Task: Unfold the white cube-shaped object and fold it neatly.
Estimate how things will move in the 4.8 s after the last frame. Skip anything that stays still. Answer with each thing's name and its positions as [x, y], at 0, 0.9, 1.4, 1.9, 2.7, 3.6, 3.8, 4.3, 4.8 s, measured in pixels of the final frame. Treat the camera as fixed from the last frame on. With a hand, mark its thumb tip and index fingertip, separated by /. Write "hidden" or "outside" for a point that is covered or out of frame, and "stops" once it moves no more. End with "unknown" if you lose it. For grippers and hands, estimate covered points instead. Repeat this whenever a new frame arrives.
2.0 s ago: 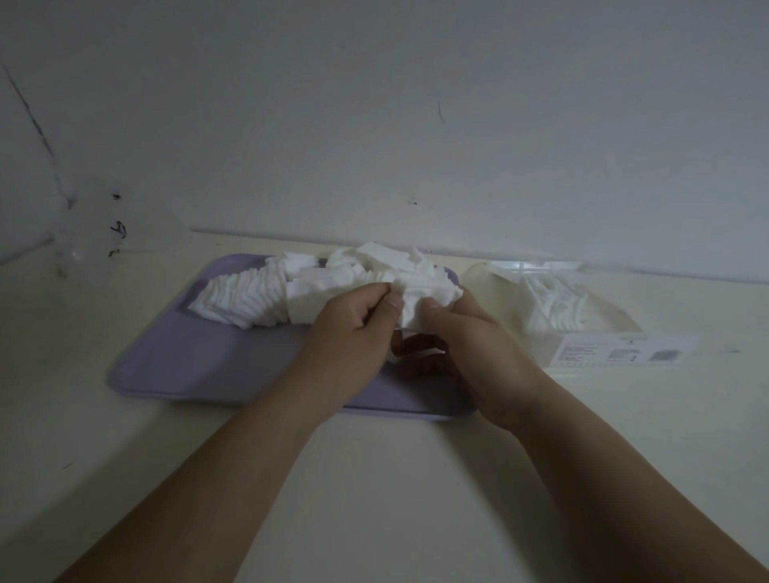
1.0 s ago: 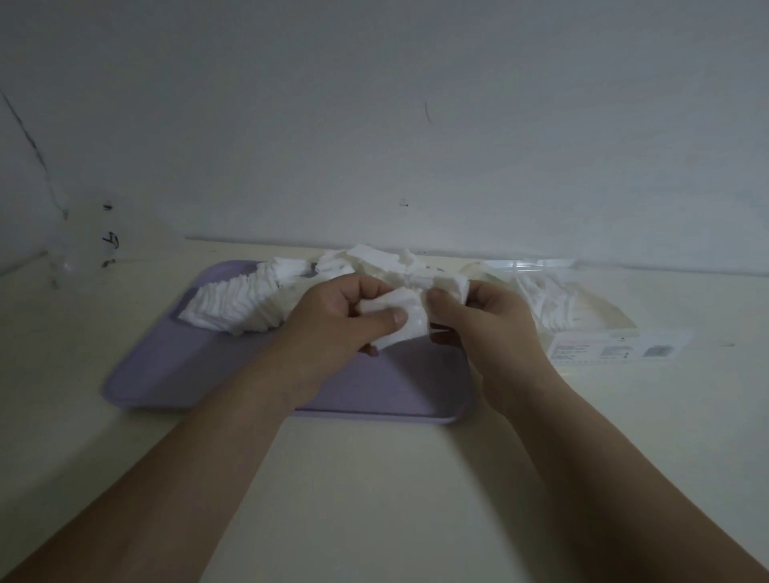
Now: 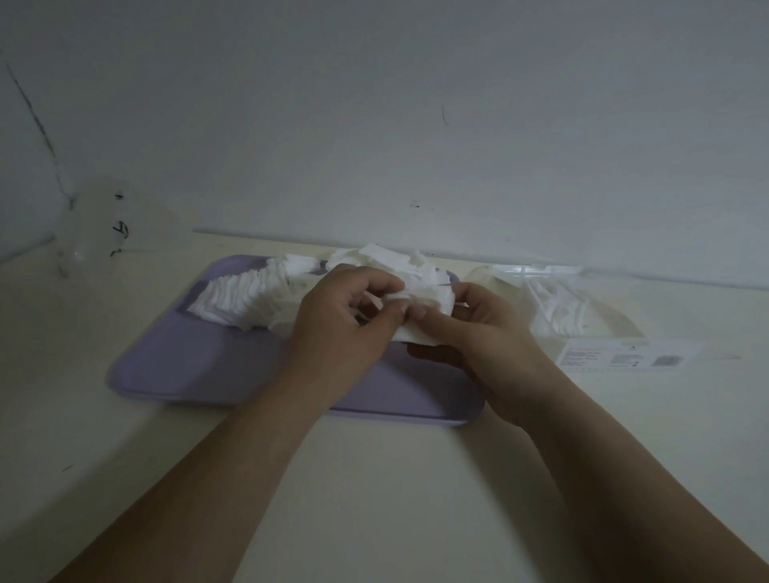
stack of white cotton pads: [422, 310] [433, 309] [424, 312] [423, 334] [411, 337] [402, 341] [410, 336] [423, 329] [421, 325]
left hand: [405, 303]/[404, 287] [407, 303]/[393, 300] [407, 311]/[394, 284] [410, 351]/[402, 323] [421, 360]/[407, 342] [404, 361]/[392, 344] [404, 350]/[391, 320] [391, 315]/[395, 312] [391, 309]/[397, 311]
right hand: [416, 311]/[419, 297] [439, 291]/[435, 288] [423, 308]/[426, 281] [409, 339]/[434, 279] [438, 333]/[426, 281] [417, 378]/[390, 312] [424, 345]/[413, 297] [434, 331]/[417, 291] [429, 324]/[417, 303]

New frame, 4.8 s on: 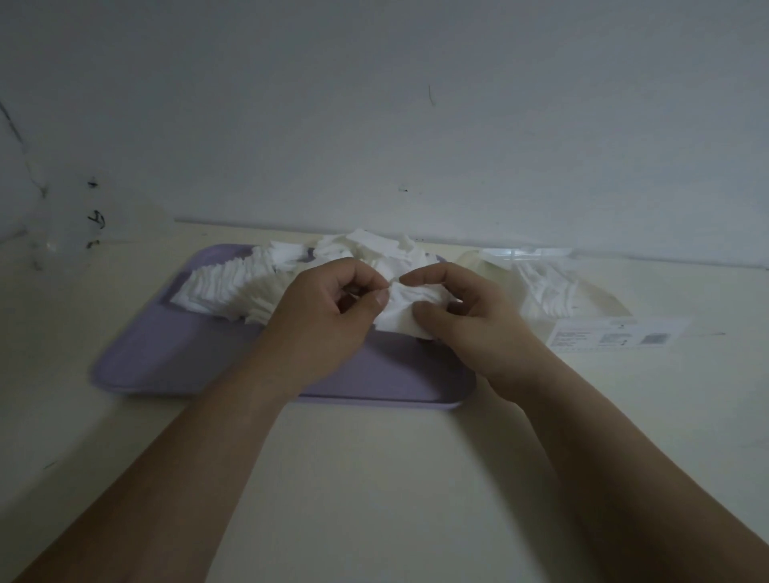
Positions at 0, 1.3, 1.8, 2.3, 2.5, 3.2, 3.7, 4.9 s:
stack of white cotton pads: [411, 309] [418, 295] [418, 298] [412, 298] [409, 307] [397, 312] [435, 249] [576, 282]
left hand: [380, 293]/[386, 295] [377, 295]/[388, 284] [392, 293]/[381, 279] [396, 295]/[389, 284] [408, 319]/[383, 270] [397, 327]/[389, 315] [423, 258]/[422, 260] [568, 297]/[549, 289]
right hand: [419, 308]/[406, 287] [389, 317]/[408, 273] [392, 322]/[409, 271] [423, 303]/[407, 260] [426, 319]/[417, 250] [407, 313]/[407, 276] [440, 256]/[427, 264] [594, 298]/[625, 294]

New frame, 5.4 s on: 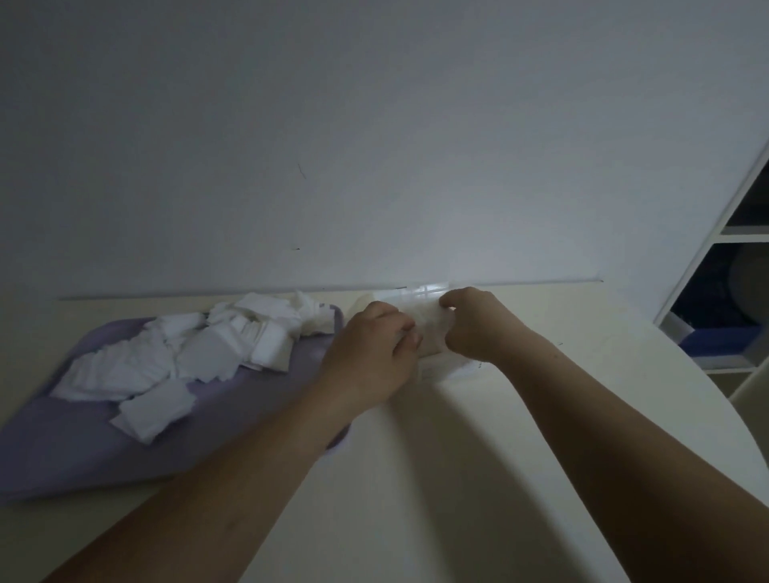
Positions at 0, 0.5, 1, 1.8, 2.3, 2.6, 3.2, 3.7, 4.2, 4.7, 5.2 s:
bunch of white cotton squares: hidden hidden [257, 314] [281, 356] [269, 349] [277, 363] [270, 364] [267, 366] [273, 369] [269, 363] [274, 380]
left hand: [413, 333]/[414, 331] [267, 373]/[267, 377] [195, 406]/[195, 383] [276, 365]/[260, 350] [242, 357]/[252, 352] [256, 371]/[255, 372] [250, 362]/[252, 361] [252, 366]/[251, 360] [256, 363]/[254, 361] [249, 356]/[246, 353] [268, 389]/[260, 382]
right hand: [459, 329]/[446, 317] [331, 316]/[314, 283] [258, 327]/[260, 317] [282, 344]/[275, 344] [289, 348]/[278, 348] [294, 354]/[280, 345] [292, 352]/[274, 350] [284, 349]/[270, 350] [290, 351]/[273, 351] [288, 346]/[272, 347] [295, 375]/[280, 356]

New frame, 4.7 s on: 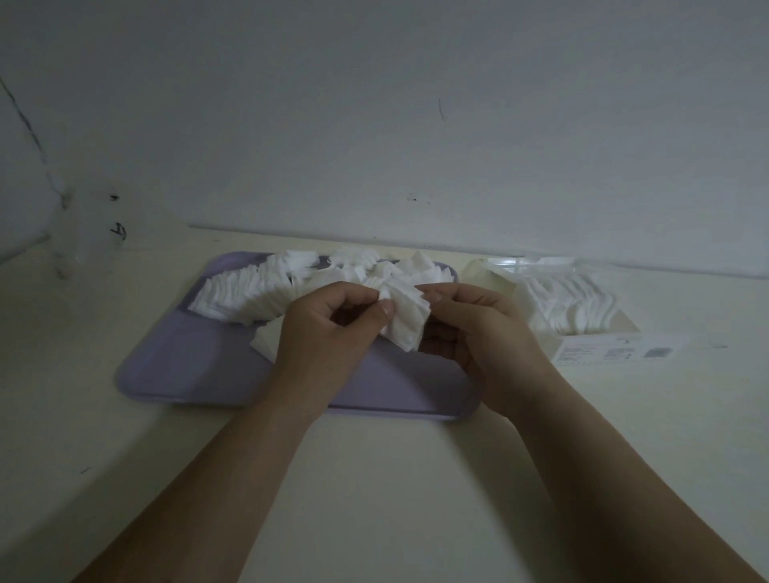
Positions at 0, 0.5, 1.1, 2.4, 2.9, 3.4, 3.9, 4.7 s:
bunch of white cotton squares: [405, 315] [403, 334] [404, 337] [407, 324] [400, 325] [398, 327] [418, 315] [378, 319]
small flat pile of white cotton pads: [268, 339] [268, 339] [268, 339] [268, 339] [268, 339] [296, 348] [361, 364] [350, 370]
left hand: [386, 305]/[383, 300] [396, 342]/[394, 333] [392, 333]/[391, 338] [389, 325]/[385, 339] [374, 314]/[390, 328] [294, 345]/[287, 329] [363, 358]/[354, 319] [361, 324]/[368, 300]
right hand: [427, 300]/[408, 299] [423, 331]/[410, 310] [430, 339]/[420, 294] [387, 360]/[397, 286] [383, 336]/[397, 281] [401, 322]/[409, 328] [425, 308]/[429, 313] [404, 321]/[403, 313]

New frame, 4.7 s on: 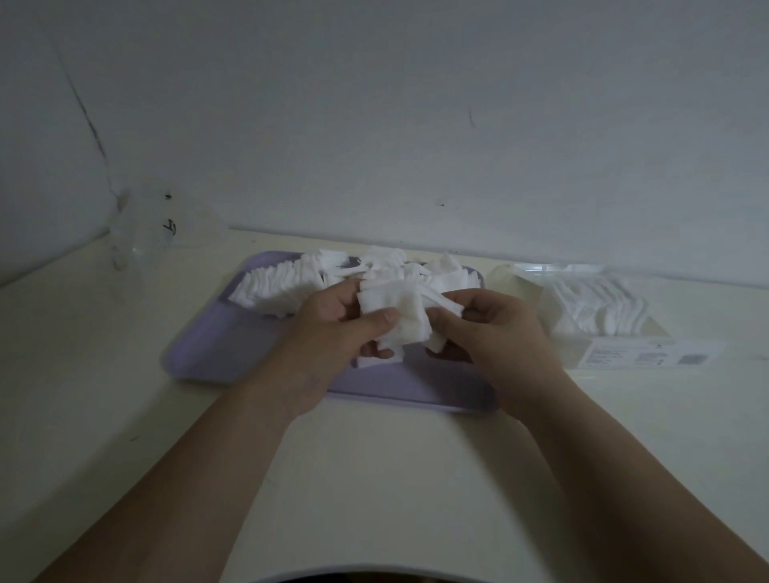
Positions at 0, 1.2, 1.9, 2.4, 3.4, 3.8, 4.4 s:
bunch of white cotton squares: [406, 313] [402, 313] [408, 325] [406, 310] [411, 325] [412, 331] [415, 331]
left hand: [391, 316]/[398, 294] [376, 293]/[368, 282] [404, 321]/[396, 305] [386, 307]/[374, 302] [393, 314]/[385, 307] [396, 313]/[389, 310] [403, 319]/[402, 308]
right hand: [432, 315]/[430, 308] [429, 316]/[419, 296] [429, 324]/[418, 313] [444, 306]/[422, 302] [422, 320]/[413, 293] [422, 318]/[412, 296] [424, 321]/[420, 297]

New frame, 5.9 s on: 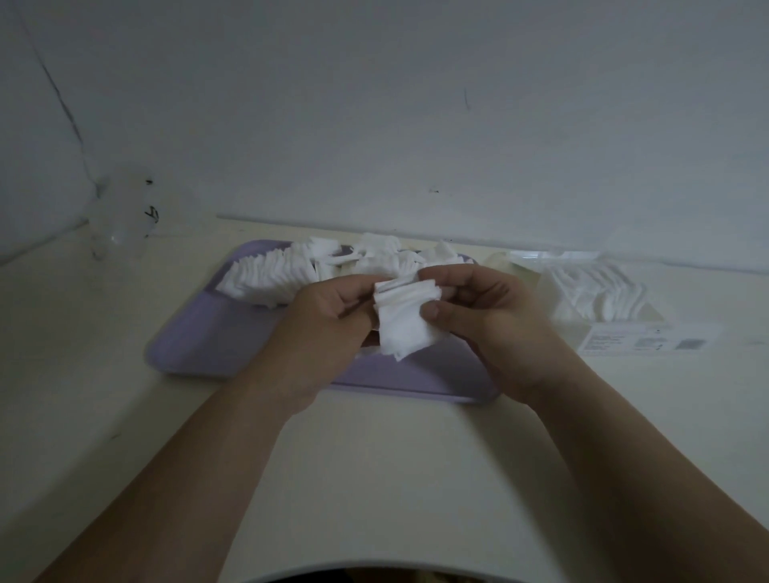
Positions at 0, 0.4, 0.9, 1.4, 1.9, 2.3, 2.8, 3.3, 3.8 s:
bunch of white cotton squares: [407, 316] [409, 315] [409, 318] [405, 318] [412, 301] [425, 298] [410, 317] [414, 304] [417, 309]
left hand: [386, 307]/[409, 285] [392, 306]/[415, 286] [386, 315]/[414, 292] [379, 317]/[406, 293] [387, 303]/[380, 301] [344, 271]/[334, 270] [384, 309]/[399, 294] [388, 290]/[401, 293] [387, 290]/[404, 305]
right hand: [425, 314]/[421, 280] [425, 306]/[424, 283] [424, 309]/[424, 288] [421, 310]/[413, 295] [426, 299]/[423, 280] [436, 299]/[437, 270] [424, 322]/[417, 287] [423, 302]/[427, 294] [390, 351]/[403, 280]

